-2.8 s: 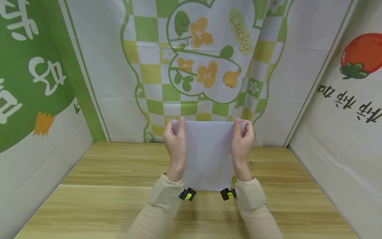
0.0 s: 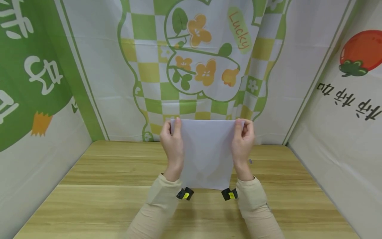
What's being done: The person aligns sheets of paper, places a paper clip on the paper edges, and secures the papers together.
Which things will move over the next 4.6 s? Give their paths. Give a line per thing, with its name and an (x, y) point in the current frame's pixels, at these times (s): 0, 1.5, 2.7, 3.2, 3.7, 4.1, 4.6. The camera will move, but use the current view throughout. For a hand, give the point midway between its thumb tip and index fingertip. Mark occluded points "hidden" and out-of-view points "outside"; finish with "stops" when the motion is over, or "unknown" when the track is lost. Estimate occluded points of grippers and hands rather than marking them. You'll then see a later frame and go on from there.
right hand: (231, 120) (233, 122) (238, 128) (239, 130) (244, 134) (244, 137) (243, 141)

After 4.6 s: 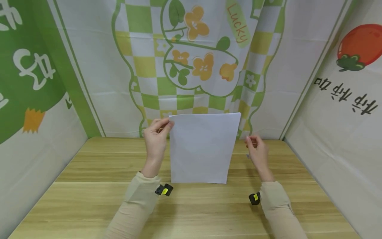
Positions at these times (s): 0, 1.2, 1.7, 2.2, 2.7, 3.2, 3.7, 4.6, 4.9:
right hand: (241, 137) (239, 144) (241, 148) (243, 152) (243, 152) (243, 153) stops

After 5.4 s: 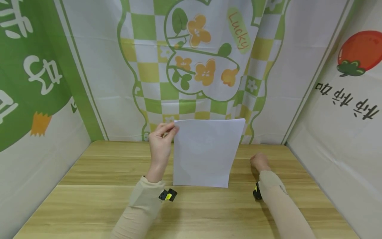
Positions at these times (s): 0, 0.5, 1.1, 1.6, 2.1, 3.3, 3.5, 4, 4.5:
small blue paper clip: hidden hidden hidden (256, 164) (256, 164) (256, 158) (256, 157) (255, 153) (255, 150)
right hand: (246, 160) (246, 160) (246, 160) (249, 160) (249, 160) (249, 152) (249, 151) (250, 147) (249, 144)

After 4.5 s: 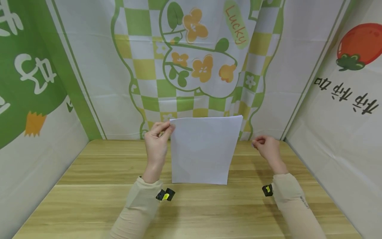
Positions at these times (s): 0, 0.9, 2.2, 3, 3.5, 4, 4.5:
small blue paper clip: (253, 147) (252, 139) (253, 132) (250, 129) (245, 126) (236, 123) (225, 116)
right hand: (248, 141) (246, 133) (248, 127) (246, 123) (240, 122) (231, 119) (220, 112)

